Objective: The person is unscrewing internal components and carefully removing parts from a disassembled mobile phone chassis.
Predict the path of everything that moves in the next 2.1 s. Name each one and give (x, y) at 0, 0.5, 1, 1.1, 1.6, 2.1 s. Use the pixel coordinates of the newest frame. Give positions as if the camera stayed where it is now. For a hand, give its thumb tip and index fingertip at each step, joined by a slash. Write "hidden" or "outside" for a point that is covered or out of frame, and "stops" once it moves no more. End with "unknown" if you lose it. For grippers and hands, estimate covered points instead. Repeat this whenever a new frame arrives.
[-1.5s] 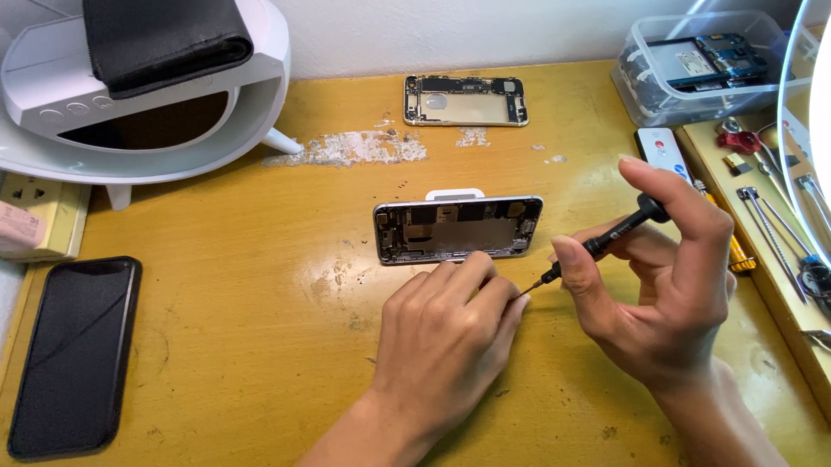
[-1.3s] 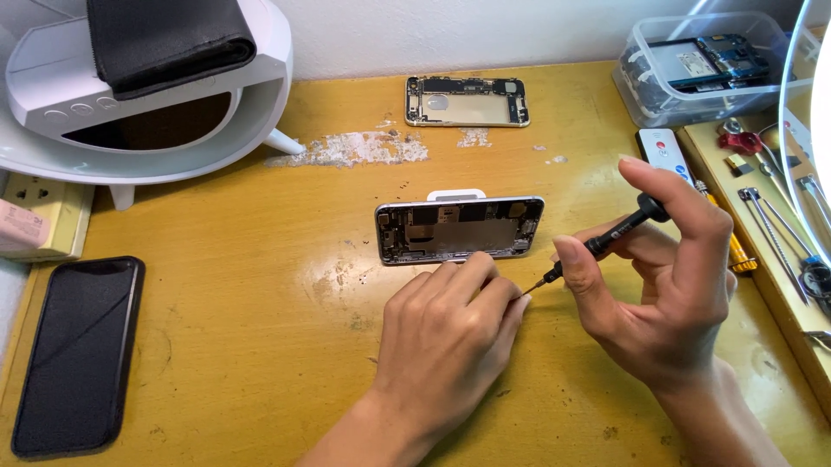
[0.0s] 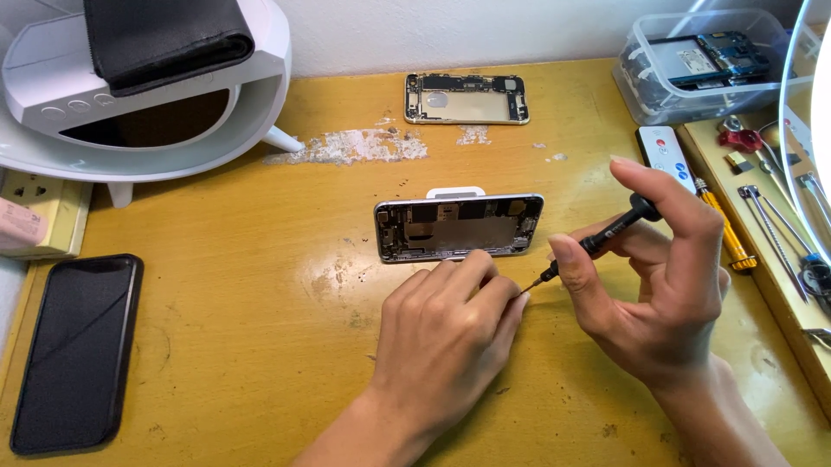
black precision screwdriver: (591, 245) (626, 235) (634, 235) stops
left hand: (523, 293)/(500, 308) (525, 291)/(518, 296) stops
right hand: (561, 239)/(631, 178) (601, 222)/(688, 162) (610, 219)/(700, 163) stops

